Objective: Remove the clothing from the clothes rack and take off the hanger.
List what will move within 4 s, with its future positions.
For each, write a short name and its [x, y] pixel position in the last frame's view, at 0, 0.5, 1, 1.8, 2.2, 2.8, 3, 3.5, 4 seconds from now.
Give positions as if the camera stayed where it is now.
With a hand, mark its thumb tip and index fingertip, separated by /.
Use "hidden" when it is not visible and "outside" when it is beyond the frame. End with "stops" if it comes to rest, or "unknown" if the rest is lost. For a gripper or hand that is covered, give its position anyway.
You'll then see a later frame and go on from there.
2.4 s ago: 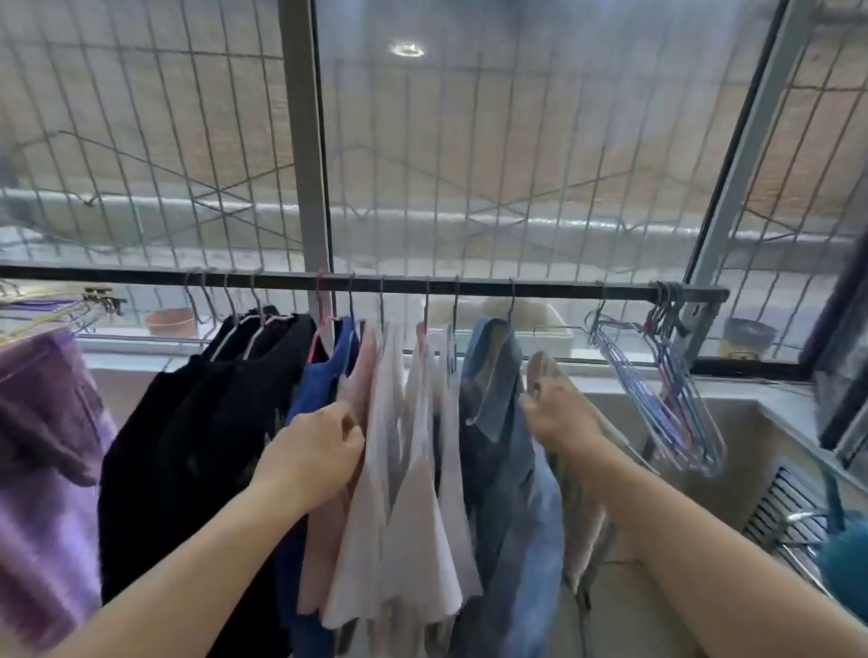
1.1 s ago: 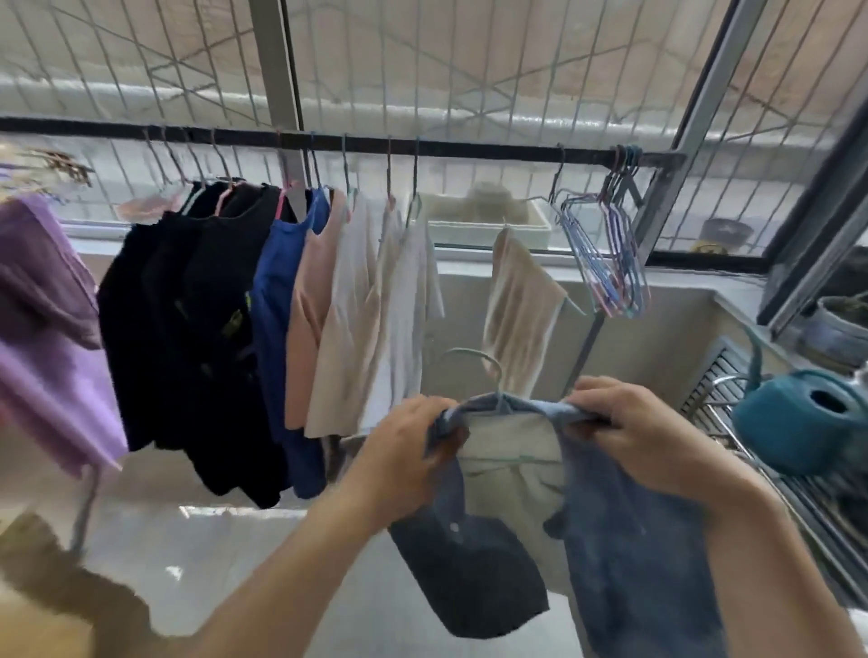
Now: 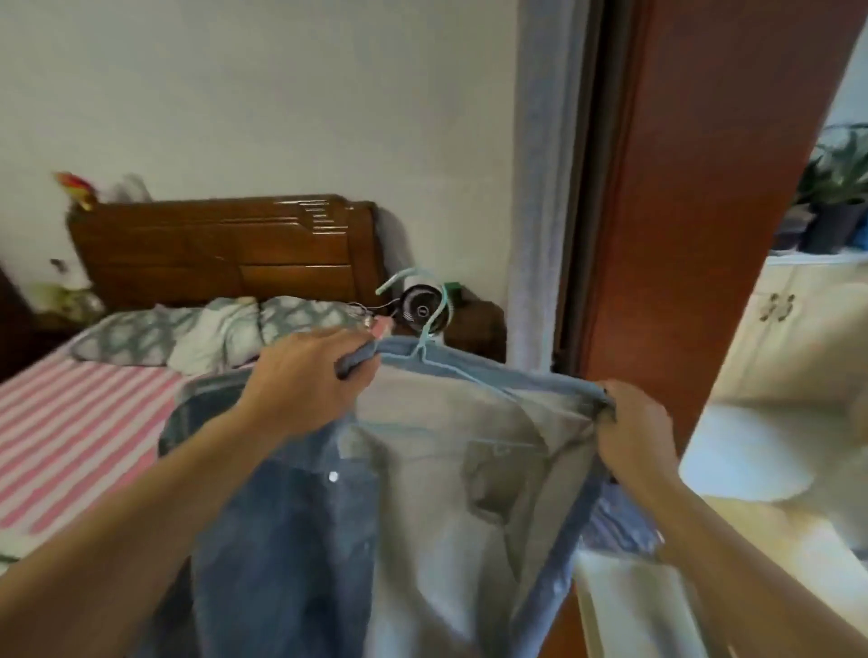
light blue denim shirt: [373, 509] [213, 353] [185, 294] [259, 238] [285, 235] [274, 205] [273, 236] [261, 235] hidden
mint green wire hanger: [427, 380] [265, 296] [300, 270] [286, 232] [320, 228] [328, 184] [320, 215] [347, 249] [502, 327]
left hand: [373, 357]/[362, 359] [203, 272]/[212, 269] [197, 232]/[208, 237] [240, 218]/[234, 218] [258, 200]/[274, 193] [255, 151]/[260, 148] [236, 198]/[219, 188] [323, 231]/[330, 232] [476, 275]/[481, 286]
right hand: [613, 420]/[592, 402] [300, 261]/[298, 283] [277, 238]/[275, 254] [279, 200]/[281, 208] [303, 199]/[307, 202] [314, 168]/[313, 170] [309, 201]/[305, 199] [342, 228]/[338, 229] [488, 319]/[489, 331]

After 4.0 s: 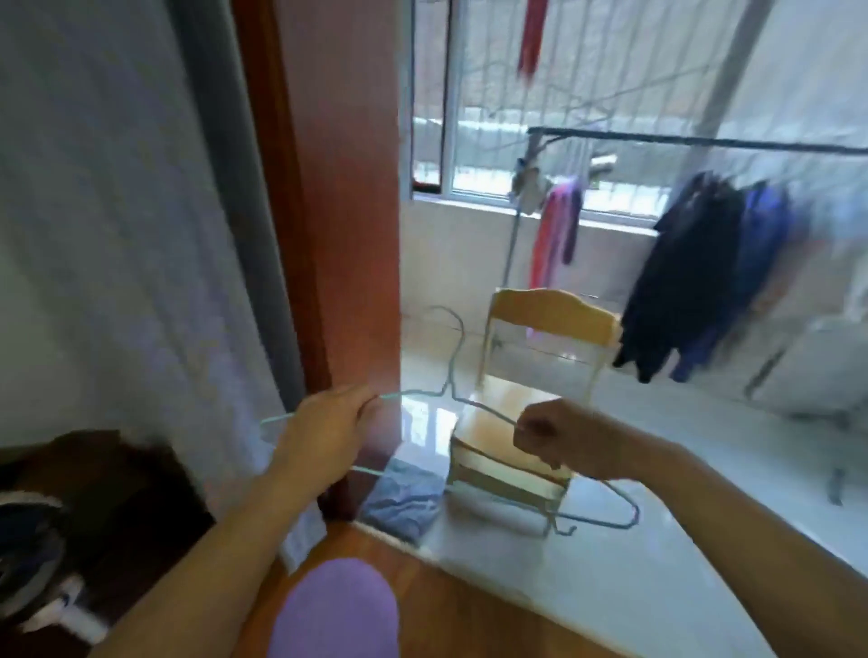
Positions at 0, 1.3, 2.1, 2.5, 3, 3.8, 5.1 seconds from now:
mint green wire hanger: [450, 434] outside outside outside outside outside hidden
white T-shirt with black graphic: hidden outside outside outside [862, 287] outside outside
white T-shirt with small black lettering: hidden [859, 288] [859, 288] [859, 288] [852, 282] outside outside
pink printed T-shirt: hidden [818, 271] [818, 271] [818, 271] [835, 257] outside outside
left hand: [380, 395]/[376, 405] outside outside outside outside outside outside
right hand: [519, 443]/[532, 457] outside outside outside outside outside outside

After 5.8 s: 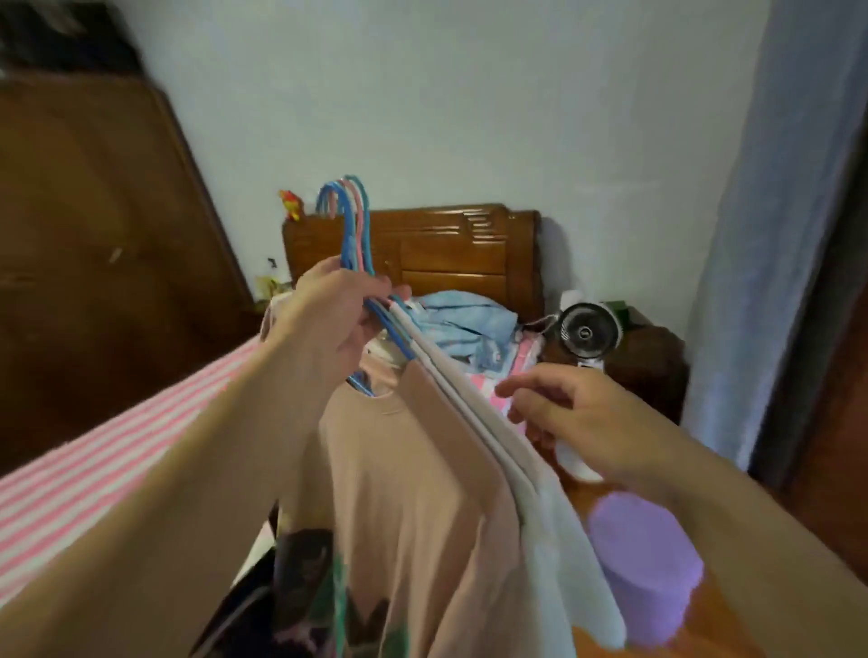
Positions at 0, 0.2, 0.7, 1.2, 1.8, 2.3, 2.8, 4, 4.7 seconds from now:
bunch of blue and pink hangers: [359, 278] [301, 180] [299, 226] [321, 282] [357, 294] [358, 337] [358, 349] [380, 346] [354, 321]
white T-shirt with black graphic: [563, 522] [495, 373] [427, 318] [418, 354] [364, 350] [372, 386] [382, 381] [415, 387] [408, 353]
white T-shirt with small black lettering: [536, 543] [467, 377] hidden hidden hidden hidden hidden hidden [376, 391]
pink printed T-shirt: [400, 522] [355, 380] [353, 340] [372, 365] [400, 360] [406, 394] [407, 398] [429, 402] hidden
left hand: [384, 295]/[379, 261] [322, 207]/[313, 178] [315, 229]/[301, 219] [323, 285]/[321, 283] [350, 308]/[343, 300] [341, 346]/[334, 341] [343, 360]/[335, 356] [357, 351]/[359, 347] [346, 322]/[349, 321]
right hand: [512, 391]/[495, 390] [437, 245]/[424, 249] [339, 248]/[344, 248] [386, 311]/[383, 297] [398, 305]/[403, 307] [443, 355]/[428, 350] [423, 336]/[429, 332] [414, 318]/[417, 322] [405, 266]/[404, 272]

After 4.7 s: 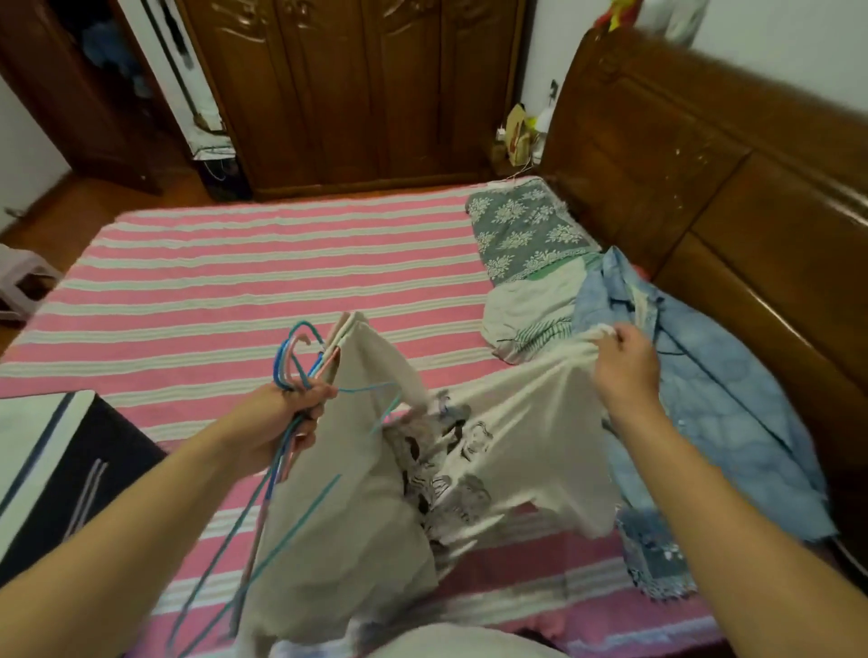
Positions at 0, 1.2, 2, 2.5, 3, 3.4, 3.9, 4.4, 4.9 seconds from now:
bunch of blue and pink hangers: [285, 441] [425, 364] [382, 434] [337, 409] [294, 498] [261, 537] [285, 460] [461, 352] [506, 350]
white T-shirt with black graphic: [509, 441] [692, 377] stops
white T-shirt with small black lettering: [339, 509] [483, 515] [443, 515] [522, 508] [397, 549] [416, 523] [479, 462] [766, 320] [787, 317]
small cream T-shirt: hidden hidden hidden hidden [329, 379] [380, 389] [341, 467] hidden hidden
pink printed T-shirt: hidden [462, 483] [422, 535] [410, 517] [334, 613] outside outside [464, 443] [531, 444]
left hand: [327, 394]/[331, 398] [405, 341]/[407, 321] [387, 420]/[395, 408] [311, 402]/[314, 393] [313, 420]/[300, 446] [297, 450]/[321, 452] [301, 405]/[306, 406] [443, 313]/[444, 303] [507, 337]/[492, 314]
right hand: [606, 334]/[595, 339] [594, 350]/[583, 357] [445, 472]/[451, 470] [571, 471]/[570, 481] [485, 505]/[486, 517] [470, 546]/[471, 557] [583, 367]/[578, 373] outside outside

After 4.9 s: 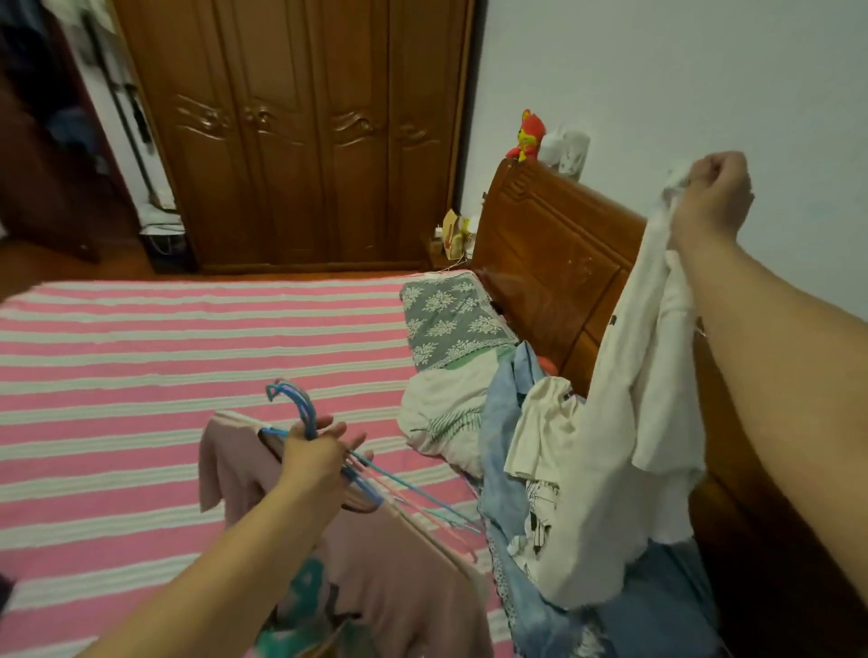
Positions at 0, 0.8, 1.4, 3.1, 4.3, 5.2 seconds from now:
bunch of blue and pink hangers: [346, 461] [233, 613] outside outside [118, 544] [312, 455]
white T-shirt with small black lettering: [637, 421] [614, 497] stops
small cream T-shirt: hidden [303, 568] [230, 618] outside [434, 505] [565, 431]
pink printed T-shirt: [359, 570] outside outside outside outside [351, 552]
left hand: [348, 448]/[336, 423] [227, 595]/[218, 576] outside/[145, 641] outside [165, 457]/[160, 466] [290, 426]/[303, 426]
right hand: [705, 172]/[693, 168] [382, 638]/[373, 635] outside [202, 567]/[178, 559] [496, 363]/[475, 372] [600, 286]/[594, 274]

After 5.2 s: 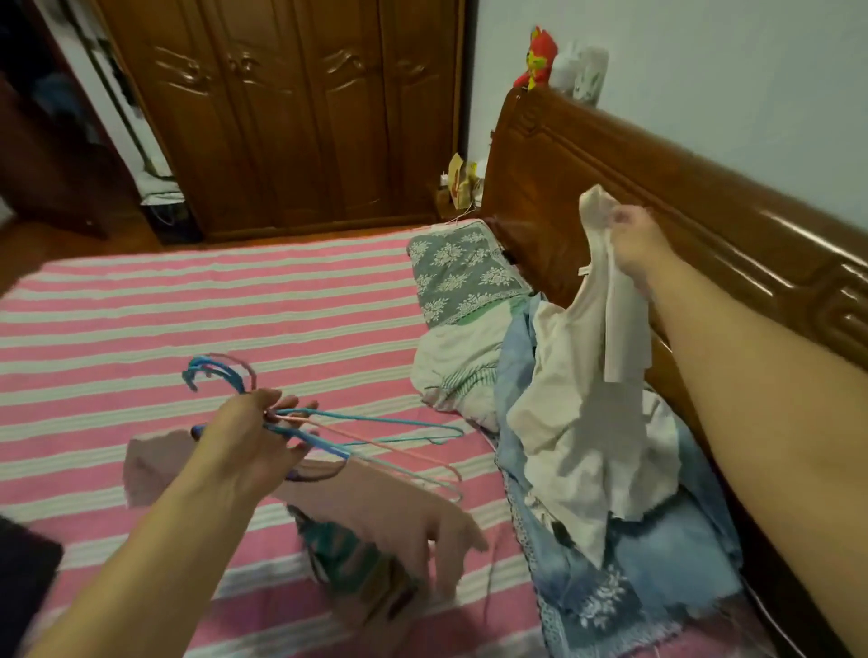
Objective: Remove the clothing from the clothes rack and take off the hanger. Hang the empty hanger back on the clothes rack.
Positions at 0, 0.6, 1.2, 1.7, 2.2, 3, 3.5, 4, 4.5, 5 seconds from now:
bunch of blue and pink hangers: [312, 427] [226, 455] [236, 495] [217, 494] [246, 415] [182, 432] [373, 353] [363, 456] [221, 608] outside
small cream T-shirt: [583, 387] [568, 437] [568, 437] [568, 437] [568, 437] [568, 437] [568, 437] [568, 437] [568, 437] hidden
pink printed T-shirt: [359, 522] [281, 564] outside outside outside [524, 403] [804, 460] [600, 410] [493, 434] hidden
left hand: [286, 399]/[300, 398] [202, 424]/[203, 413] [210, 463]/[208, 461] [144, 502]/[158, 487] [192, 390]/[194, 435] [171, 374]/[170, 358] [370, 289]/[366, 280] [341, 394]/[343, 400] [183, 565]/[196, 545] outside
right hand: [622, 226]/[615, 211] [388, 524]/[380, 512] [358, 516]/[354, 502] [456, 505]/[462, 517] [366, 615]/[369, 629] outside outside [551, 272]/[541, 271] [227, 625]/[215, 646] outside

